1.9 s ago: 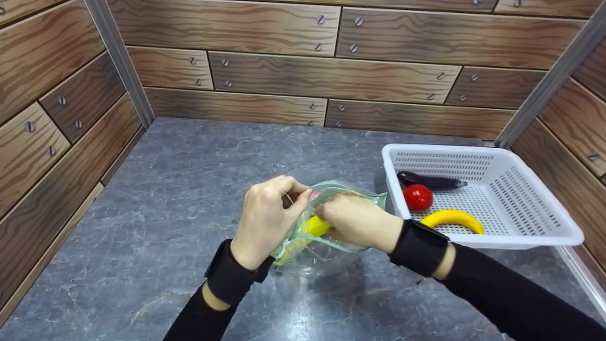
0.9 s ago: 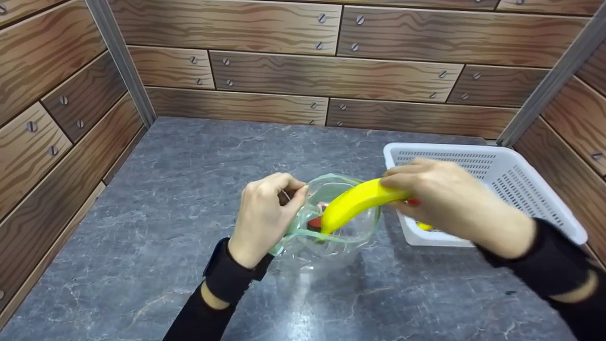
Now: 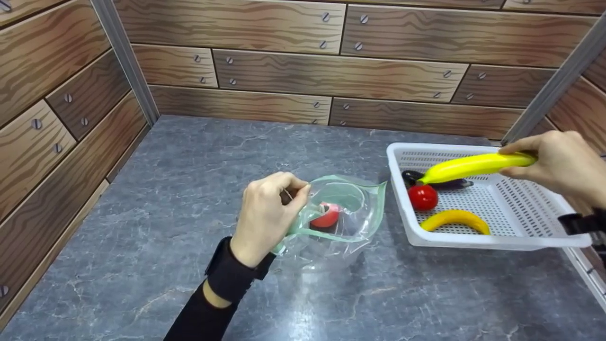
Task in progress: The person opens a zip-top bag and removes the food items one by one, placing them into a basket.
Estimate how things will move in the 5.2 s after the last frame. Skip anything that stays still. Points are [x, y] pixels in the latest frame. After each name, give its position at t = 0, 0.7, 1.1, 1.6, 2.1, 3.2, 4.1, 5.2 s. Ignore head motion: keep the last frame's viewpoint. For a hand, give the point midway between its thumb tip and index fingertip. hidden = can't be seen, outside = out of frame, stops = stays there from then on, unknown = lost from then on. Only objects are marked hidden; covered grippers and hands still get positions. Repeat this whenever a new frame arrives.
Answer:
bright yellow-green banana: [475, 165] [488, 195] [483, 198] [483, 202] [481, 210] stops
right hand: [503, 168] [510, 194] [504, 201] unknown

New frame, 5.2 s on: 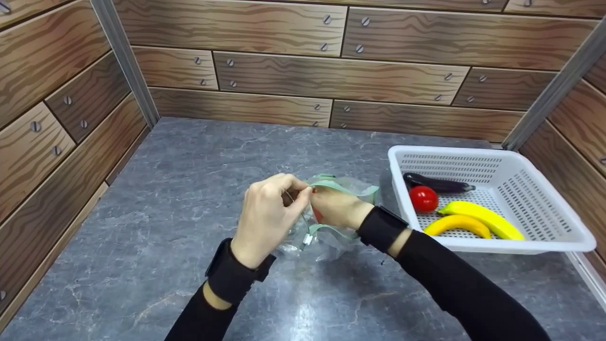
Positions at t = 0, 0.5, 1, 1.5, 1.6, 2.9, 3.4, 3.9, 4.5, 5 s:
clear zip-top bag with green seal: [324, 225] [326, 225] [325, 226] [327, 227] [329, 226] [338, 223] [343, 210] [343, 206] stops
pinkish-red apple: [320, 215] [320, 216] [320, 217] [321, 217] [322, 217] [361, 216] [426, 175] [470, 178] [491, 187] [494, 194]

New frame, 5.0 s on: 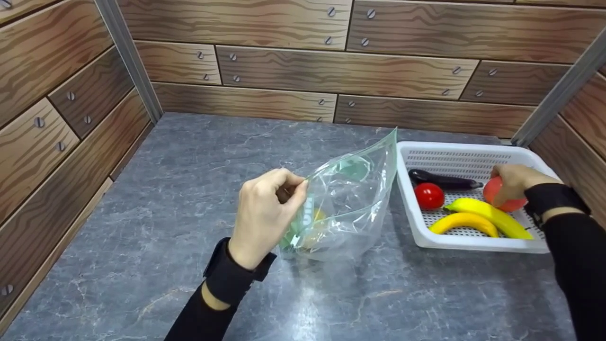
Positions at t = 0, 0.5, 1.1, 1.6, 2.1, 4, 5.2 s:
clear zip-top bag with green seal: [345, 202] [345, 202] [345, 203] [346, 203] [339, 215] [327, 229] [349, 222]
yellow potato: [313, 227] [313, 227] [313, 227] [313, 227] [313, 227] hidden [347, 212]

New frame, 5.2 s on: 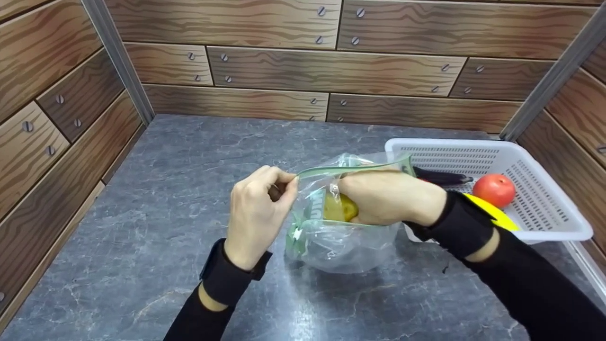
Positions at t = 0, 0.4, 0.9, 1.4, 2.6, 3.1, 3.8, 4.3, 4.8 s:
clear zip-top bag with green seal: [343, 218] [347, 213] [344, 220] [340, 218] [323, 213] stops
yellow potato: [340, 208] [342, 211] [346, 208] [348, 202] [380, 167] [424, 159] [424, 202] [424, 207] [431, 209]
left hand: [306, 188] [318, 193] [307, 189] [301, 187] [291, 183] stops
right hand: [362, 215] [364, 218] [358, 216] [351, 207] [381, 175] [422, 167] [422, 209] [423, 217] [423, 206]

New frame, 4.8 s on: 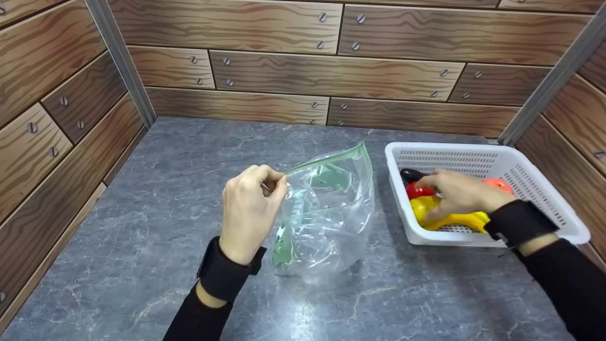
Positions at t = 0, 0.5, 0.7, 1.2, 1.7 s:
clear zip-top bag with green seal: [323, 213] [321, 212] [317, 207] [273, 177] hidden
left hand: [293, 185] [290, 182] [285, 176] [254, 144] unknown
right hand: [422, 209] [424, 192] [421, 196] [437, 202] unknown

